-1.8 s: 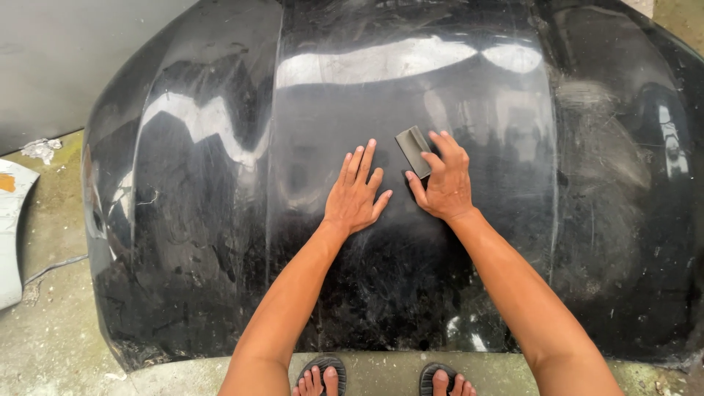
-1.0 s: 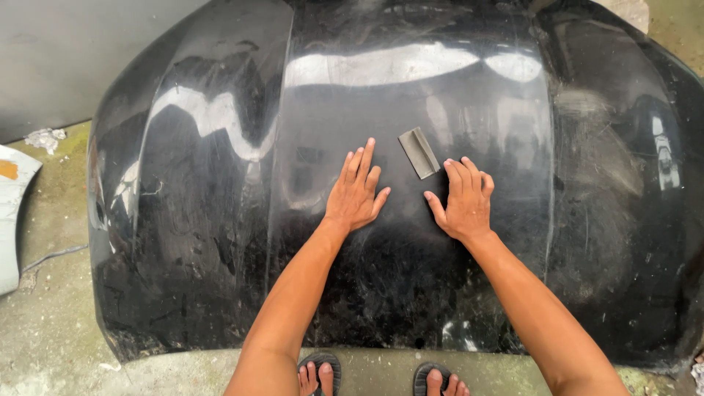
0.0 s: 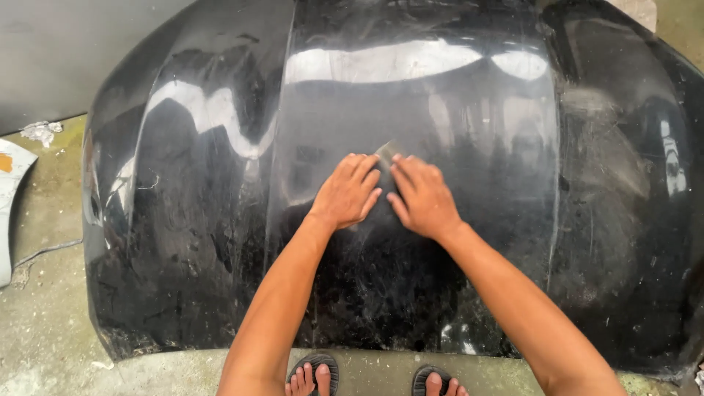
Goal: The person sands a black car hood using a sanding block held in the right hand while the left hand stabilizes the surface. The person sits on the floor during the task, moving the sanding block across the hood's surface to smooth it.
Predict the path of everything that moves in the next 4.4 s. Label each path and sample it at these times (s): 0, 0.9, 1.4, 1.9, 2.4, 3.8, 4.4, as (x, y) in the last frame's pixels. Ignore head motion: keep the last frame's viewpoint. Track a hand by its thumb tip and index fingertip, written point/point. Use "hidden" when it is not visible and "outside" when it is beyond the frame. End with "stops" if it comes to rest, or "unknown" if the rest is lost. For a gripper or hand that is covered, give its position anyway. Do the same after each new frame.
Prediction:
grey sanding block: (391, 160) (364, 133) (313, 138) (235, 188) (228, 171) (373, 209) (358, 203)
left hand: (382, 193)/(378, 172) (315, 200)/(308, 178) (271, 184)/(245, 164) (229, 189)/(204, 177) (218, 186)/(202, 178) (333, 223)/(333, 208) (341, 196)/(338, 179)
right hand: (388, 194)/(392, 168) (350, 174)/(364, 138) (300, 181)/(310, 140) (247, 231)/(238, 192) (231, 211)/(231, 173) (387, 234)/(378, 202) (374, 227)/(362, 202)

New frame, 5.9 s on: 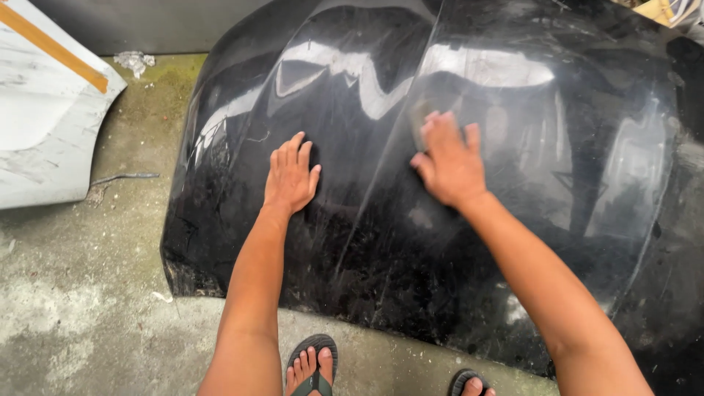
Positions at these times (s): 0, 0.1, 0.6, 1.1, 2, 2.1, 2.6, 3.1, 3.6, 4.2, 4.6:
grey sanding block: (424, 123) (444, 115) (393, 121) (370, 161) (419, 88) (383, 116) (366, 121) (341, 90) (324, 71) (435, 51) (370, 72)
left hand: (317, 166)/(308, 143) (324, 169)/(315, 145) (329, 169)/(322, 147) (330, 167)/(322, 145) (333, 166)/(324, 144) (332, 167)/(324, 145) (300, 151)/(289, 133) (264, 159)/(243, 140) (258, 157)/(234, 141) (282, 120)/(272, 109) (344, 118)/(333, 97)
right hand: (411, 157)/(425, 122) (424, 146)/(445, 118) (389, 152)/(395, 122) (380, 188)/(373, 160) (410, 118)/(420, 92) (378, 152)/(385, 118) (354, 159)/(364, 125) (342, 120)/(344, 90) (327, 101)/(328, 72) (409, 88)/(439, 54) (367, 103)/(374, 71)

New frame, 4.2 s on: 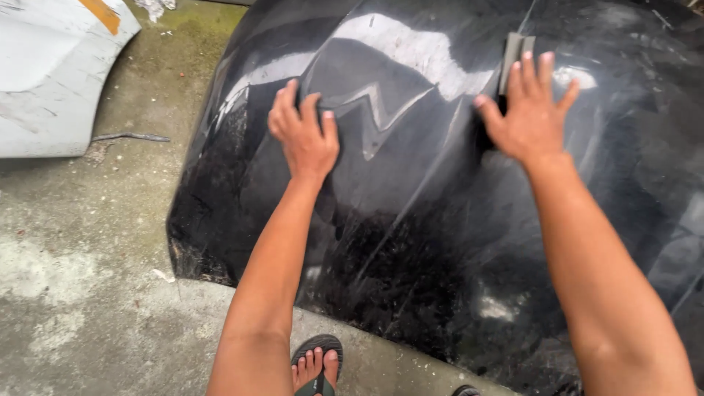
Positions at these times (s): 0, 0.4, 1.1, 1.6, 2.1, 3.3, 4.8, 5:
grey sanding block: (516, 62) (435, 72) (472, 61) (443, 72) (431, 57) (419, 206) (525, 233) (571, 255)
left hand: (328, 112)/(317, 97) (395, 119)/(387, 93) (378, 117)/(371, 100) (374, 124)/(369, 110) (348, 127)/(347, 115) (433, 109)/(415, 71) (371, 233)/(362, 196) (365, 255)/(356, 212)
right hand: (478, 99)/(517, 65) (425, 107)/(438, 71) (445, 100)/(469, 63) (429, 101)/(446, 69) (421, 86)/(430, 57) (421, 244)/(421, 211) (516, 258)/(526, 233) (561, 278)/(574, 254)

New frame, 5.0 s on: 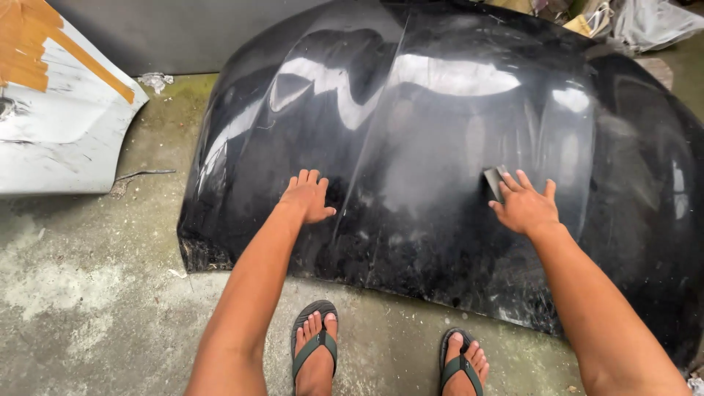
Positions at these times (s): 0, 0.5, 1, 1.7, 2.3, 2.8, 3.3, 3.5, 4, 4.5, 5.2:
grey sanding block: (496, 184) (531, 179) (418, 149) (334, 169) (329, 199) (349, 150) (428, 147) (502, 150) (613, 195) (513, 156) (473, 225)
left hand: (334, 211)/(323, 183) (340, 225)/(326, 193) (352, 213)/(329, 198) (325, 213)/(298, 190) (310, 213)/(279, 193) (309, 212)/(281, 193) (312, 229)/(310, 193) (301, 219)/(303, 180) (299, 246)/(285, 203) (384, 291)/(359, 218) (370, 221)/(353, 186)
right hand: (493, 202)/(500, 184) (505, 216)/(532, 184) (406, 184)/(421, 152) (343, 195)/(336, 168) (345, 224)/(332, 201) (352, 181)/(353, 153) (420, 175)/(431, 146) (485, 179)/(506, 147) (583, 215)/(612, 189) (511, 182)/(517, 145) (454, 249)/(476, 227)

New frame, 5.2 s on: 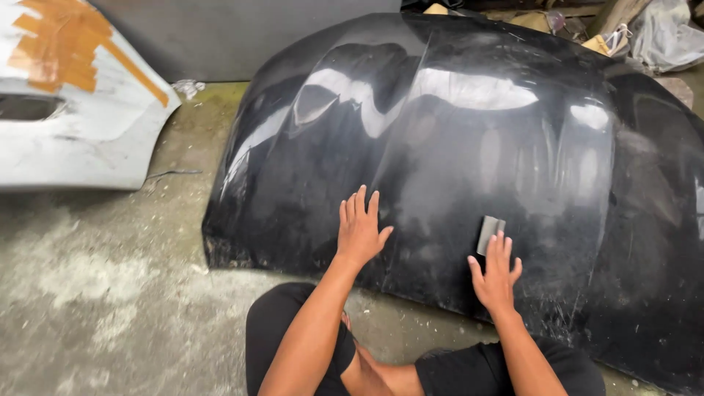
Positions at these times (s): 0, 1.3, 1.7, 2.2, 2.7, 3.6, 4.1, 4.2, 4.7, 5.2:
grey sanding block: (491, 235) (484, 180) (379, 198) (396, 158) (400, 158) (408, 159) (396, 164) (396, 163) (410, 158) (415, 159)
left hand: (390, 228)/(374, 194) (372, 261)/(369, 231) (371, 256)/(366, 234) (374, 240)/(371, 215) (373, 243)/(370, 221) (370, 244)/(368, 224) (369, 235)/(366, 204) (371, 225)/(365, 196) (375, 231)/(366, 189) (376, 232)/(367, 191)
right hand: (471, 259)/(493, 237) (453, 189)/(482, 183) (374, 236)/(381, 200) (377, 192)/(396, 160) (391, 177)/(399, 158) (396, 179)/(407, 160) (390, 183)/(393, 165) (391, 182)/(394, 164) (401, 178)/(407, 161) (406, 177)/(413, 162)

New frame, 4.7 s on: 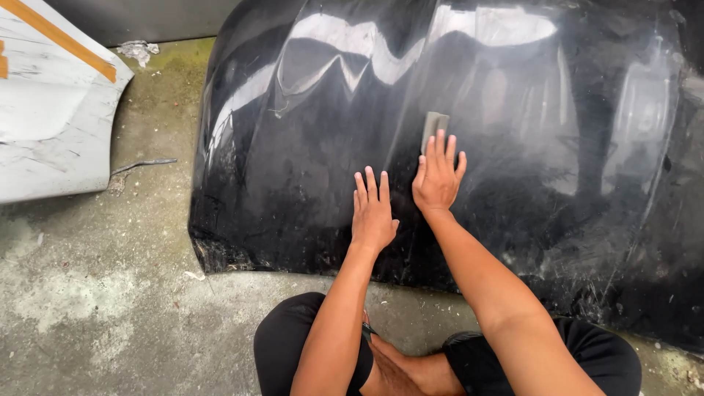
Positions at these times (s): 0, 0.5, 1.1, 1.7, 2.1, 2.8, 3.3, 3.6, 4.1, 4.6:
grey sanding block: (435, 132) (440, 132) (434, 133) (421, 137) (395, 149) (419, 140) (396, 150) (403, 147) (423, 138) (413, 143)
right hand: (423, 156)/(431, 135) (428, 154)/(437, 135) (424, 155)/(432, 137) (413, 161)/(418, 141) (389, 177)/(393, 152) (411, 163)/(416, 143) (395, 173)/(396, 152) (400, 169)/(401, 148) (414, 161)/(421, 141) (408, 165)/(412, 145)

